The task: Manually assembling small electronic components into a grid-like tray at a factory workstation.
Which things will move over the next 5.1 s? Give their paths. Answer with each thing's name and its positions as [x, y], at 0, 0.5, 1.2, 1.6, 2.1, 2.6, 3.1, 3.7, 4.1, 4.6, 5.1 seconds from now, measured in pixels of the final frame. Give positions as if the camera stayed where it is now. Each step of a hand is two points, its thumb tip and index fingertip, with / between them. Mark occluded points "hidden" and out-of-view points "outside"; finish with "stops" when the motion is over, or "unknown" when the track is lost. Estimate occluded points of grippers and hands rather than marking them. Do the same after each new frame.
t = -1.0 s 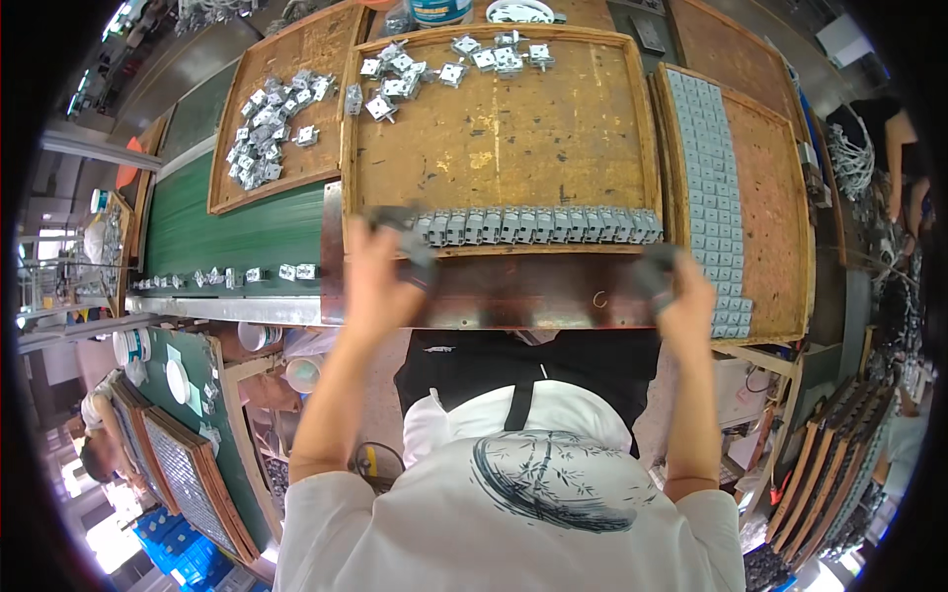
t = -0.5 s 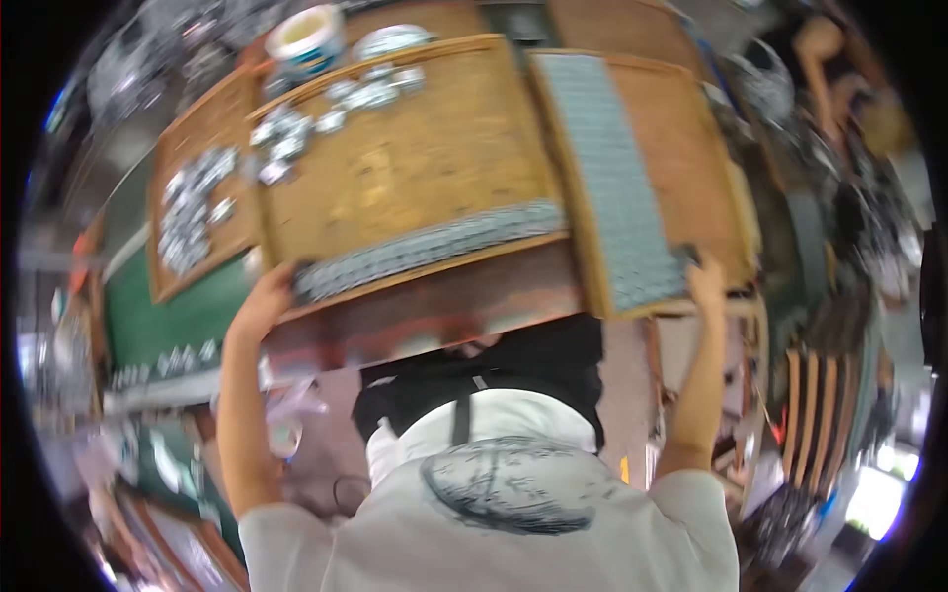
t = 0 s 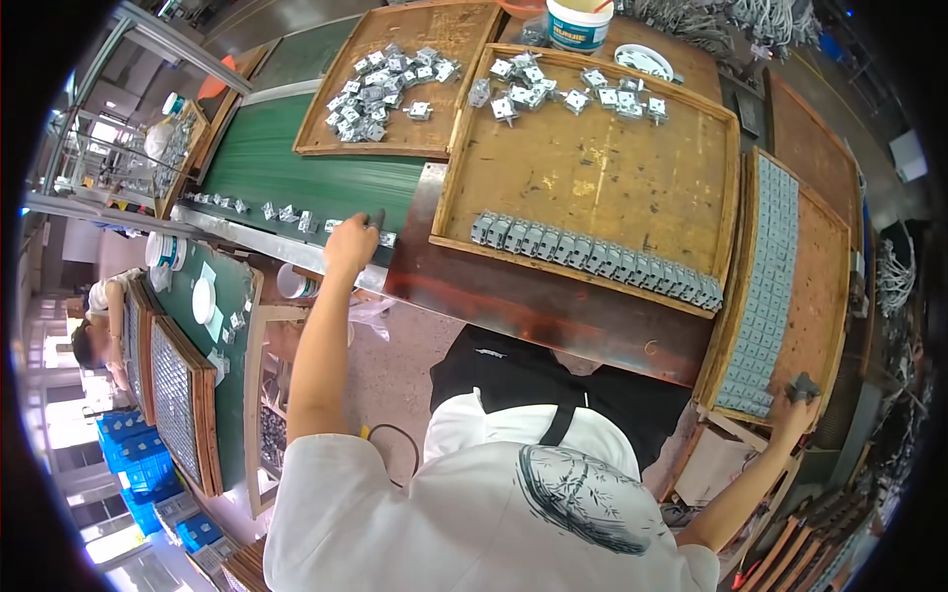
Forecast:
small metal timer mechanism: [364, 229] [406, 209] [614, 312] [614, 304] [598, 325] [447, 210] [472, 221] stops
small metal timer mechanism: [332, 225] [332, 225] [332, 225] [332, 225] [332, 225] [332, 225] [332, 225] [349, 211] [560, 279] [605, 301] [588, 319]
gray plastic cover: [800, 389] [736, 323] [655, 326] [632, 309] [609, 328] [445, 210] [472, 221] stops
gray plastic cover: [766, 400] [766, 400] [766, 400] [766, 400] [766, 400] [766, 400] [766, 400] [767, 347] [609, 307] [612, 309] [587, 324]
left hand: [372, 228]/[367, 223] [405, 206]/[410, 190] [588, 327]/[606, 292] [586, 349]/[598, 280] [594, 355]/[603, 296] [417, 220]/[438, 199] [443, 233]/[467, 200] [359, 218]/[357, 200] [543, 298]/[550, 255] [581, 324]/[603, 284] [581, 349]/[594, 279]
right hand: [799, 385]/[801, 378] [729, 318]/[739, 298] [628, 342]/[647, 326] [615, 328]/[628, 311] [571, 350]/[591, 331] [780, 389]/[787, 382] [769, 404]/[778, 401] [772, 344]/[776, 327] [597, 322]/[609, 288] [614, 326]/[628, 311] [570, 346]/[592, 320]

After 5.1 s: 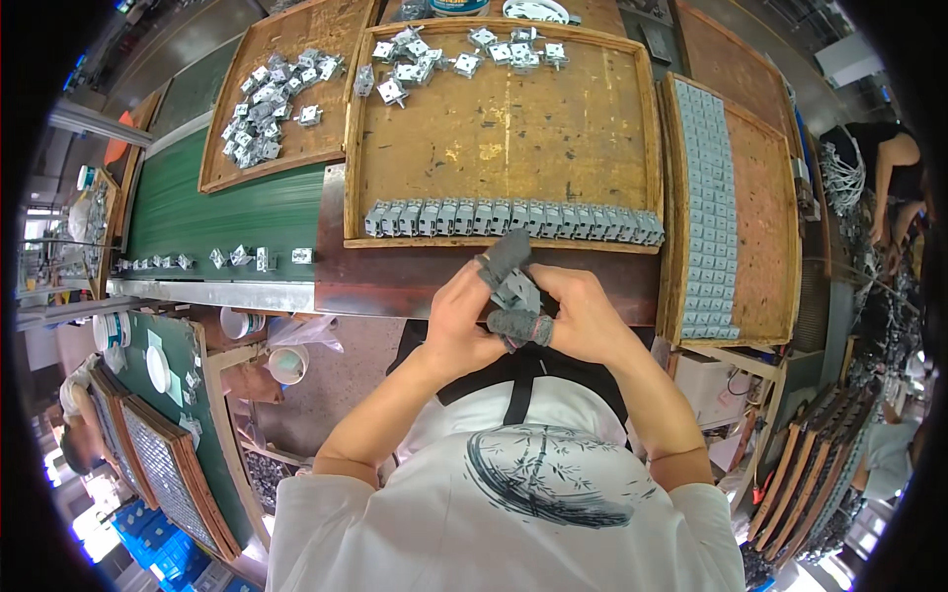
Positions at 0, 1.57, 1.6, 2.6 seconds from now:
small metal timer mechanism: [514, 292] [371, 214] stops
small metal timer mechanism: [302, 255] [302, 255] [302, 255] [579, 265]
gray plastic cover: [520, 293] [371, 214] stops
gray plastic cover: [732, 333] [737, 340] [738, 336] [623, 283]
left hand: [523, 318]/[516, 244] [300, 227]/[295, 212] [298, 235]/[287, 227] [557, 285]/[568, 240]
right hand: [510, 319]/[527, 285] [737, 343]/[749, 330] [739, 341]/[749, 328] [601, 297]/[614, 273]

